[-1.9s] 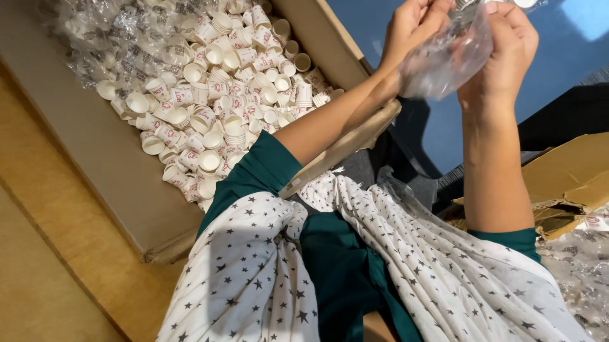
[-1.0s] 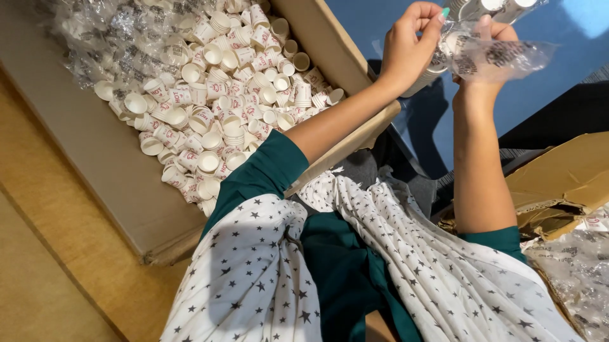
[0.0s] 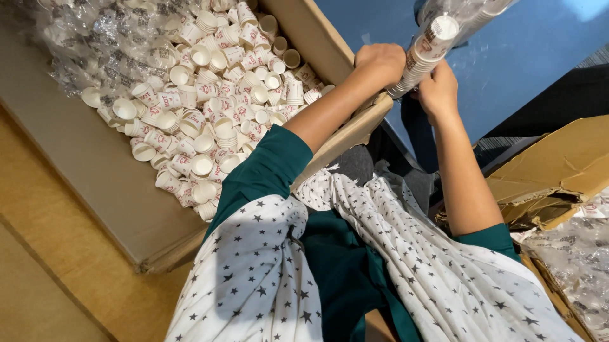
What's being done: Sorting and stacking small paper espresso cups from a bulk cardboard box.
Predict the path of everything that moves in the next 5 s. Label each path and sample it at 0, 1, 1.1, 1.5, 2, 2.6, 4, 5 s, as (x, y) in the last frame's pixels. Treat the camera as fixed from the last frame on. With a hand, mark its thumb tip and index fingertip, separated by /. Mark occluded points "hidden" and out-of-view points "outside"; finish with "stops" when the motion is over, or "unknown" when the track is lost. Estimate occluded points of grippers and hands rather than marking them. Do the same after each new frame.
clear printed plastic sleeve: (447, 21) (423, 25) (409, 29) (392, 66) (416, 52) (415, 80) (493, 12) (519, 12)
tall stack of paper cups: (421, 57) (424, 27) (409, 30) (387, 69) (414, 54) (415, 80) (493, 12) (519, 12)
left hand: (388, 74)/(390, 68) (402, 51)/(395, 43) (402, 55)/(395, 53) (405, 13)/(409, 13) (415, 38)/(422, 1) (422, 22)/(432, 22) (446, 37)/outside (463, 28)/outside
right hand: (420, 67)/(418, 60) (452, 32)/(422, 23) (454, 31)/(423, 19) (482, 9)/(454, 10) outside (471, 8)/(442, 21) (449, 45)/(489, 27) (470, 51)/(506, 27)

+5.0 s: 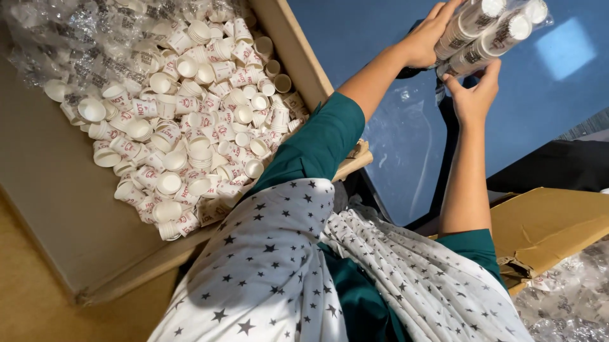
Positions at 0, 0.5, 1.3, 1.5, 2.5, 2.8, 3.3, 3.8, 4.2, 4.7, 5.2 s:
clear printed plastic sleeve: (485, 48) (469, 47) hidden hidden hidden hidden hidden hidden hidden hidden hidden
tall stack of paper cups: (485, 48) (469, 47) hidden hidden hidden hidden hidden hidden hidden hidden hidden
short stack of paper cups: hidden hidden hidden hidden (231, 59) (235, 61) (231, 67) (234, 54) (249, 59) (244, 59) (249, 59)
white paper cup with red print: hidden hidden hidden hidden hidden hidden hidden hidden (272, 94) (273, 69) hidden
left hand: (441, 60)/outside (386, 44)/(385, 40) (236, 96)/(235, 92) (244, 98)/(243, 96) (234, 69)/(229, 49) (235, 73)/(231, 53) (237, 72)/(238, 73) (217, 48)/(231, 54) (231, 51)/(239, 54) stops
right hand: (445, 77)/(475, 61) (409, 83)/(426, 84) (276, 74)/(267, 55) (263, 80)/(258, 51) (280, 82)/(274, 70) (287, 101)/(284, 87) (251, 69)/(240, 43) (255, 55)/(244, 34) (280, 93)/(282, 85) (274, 62)/(275, 53) (272, 94)/(271, 79)

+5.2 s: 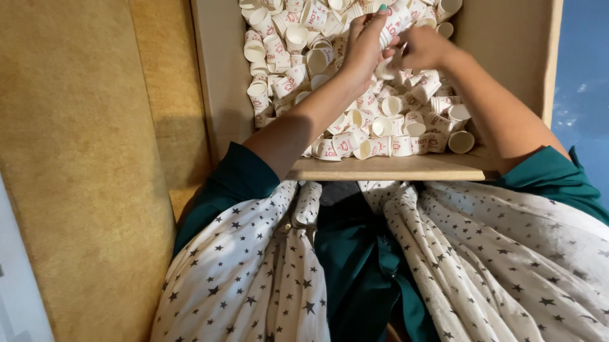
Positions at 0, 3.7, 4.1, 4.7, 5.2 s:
short stack of paper cups: (394, 25) (398, 21) (409, 27) (402, 34) (399, 21)
left hand: (383, 11)/(381, 15) (388, 7)/(395, 15) (402, 15)/(408, 22) (400, 23)/(401, 32) (397, 13)/(398, 20)

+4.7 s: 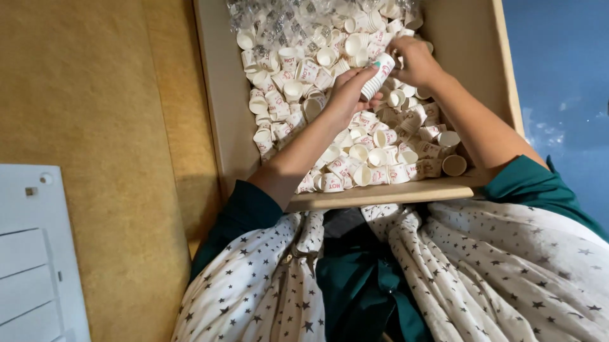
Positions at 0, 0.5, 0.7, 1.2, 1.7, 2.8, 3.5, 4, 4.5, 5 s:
short stack of paper cups: (377, 76) (372, 66) (370, 59) (372, 67) (361, 55) (365, 57) (369, 65) (353, 45) (374, 63) (349, 45)
left hand: (373, 68)/(377, 74) (369, 60)/(372, 65) (365, 55)/(371, 58) (359, 56)/(370, 63) (357, 42)/(365, 49) (360, 41)/(370, 53) (367, 45)/(375, 55) (342, 27)/(355, 36) (375, 49)/(377, 62) (336, 28)/(352, 35)
right hand: (387, 75)/(390, 54) (383, 70)/(376, 39) (371, 99)/(359, 91) (402, 31)/(394, 44) (359, 102)/(349, 96) (355, 129)/(343, 109) (383, 35)/(369, 33) (328, 117)/(323, 111) (397, 24)/(412, 25) (374, 31)/(373, 34)

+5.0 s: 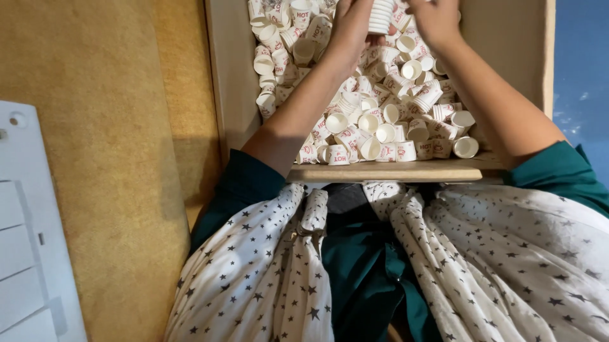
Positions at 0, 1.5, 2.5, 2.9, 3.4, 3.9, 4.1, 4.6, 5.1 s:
short stack of paper cups: (383, 10) (396, 21) (395, 29) (367, 14) outside (391, 25) (403, 32) outside outside
left hand: outside outside (387, 18)/(389, 26) outside/(376, 3) outside outside/(399, 13) outside/(413, 17) outside outside
right hand: outside/(407, 0) (418, 5)/(403, 0) (428, 5)/(430, 2) (404, 1)/outside (368, 48)/(367, 49) (427, 121)/(394, 111) (438, 52)/(433, 37) (355, 20)/(350, 6) (344, 27)/(340, 10)

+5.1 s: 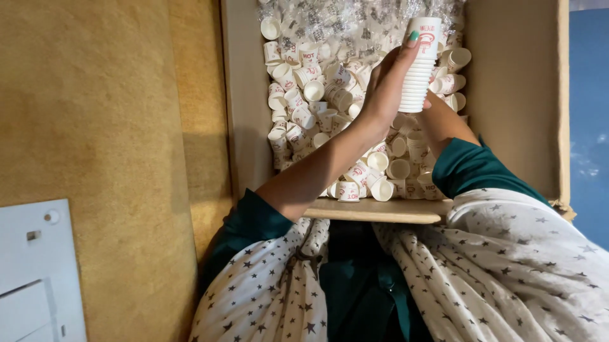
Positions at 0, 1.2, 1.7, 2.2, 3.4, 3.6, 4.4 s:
short stack of paper cups: (419, 65) (435, 125) (418, 121) (423, 115) (418, 117) (423, 115) (424, 109)
left hand: (408, 43)/(425, 51) (445, 113)/(441, 119) (431, 109)/(419, 114) (437, 107)/(423, 101) (428, 105)/(422, 104) (433, 107)/(424, 109) (428, 99)/(428, 93)
right hand: (358, 76)/(354, 59) (435, 112)/(433, 94) (459, 63)/(467, 53) (463, 64)/(467, 59) unknown

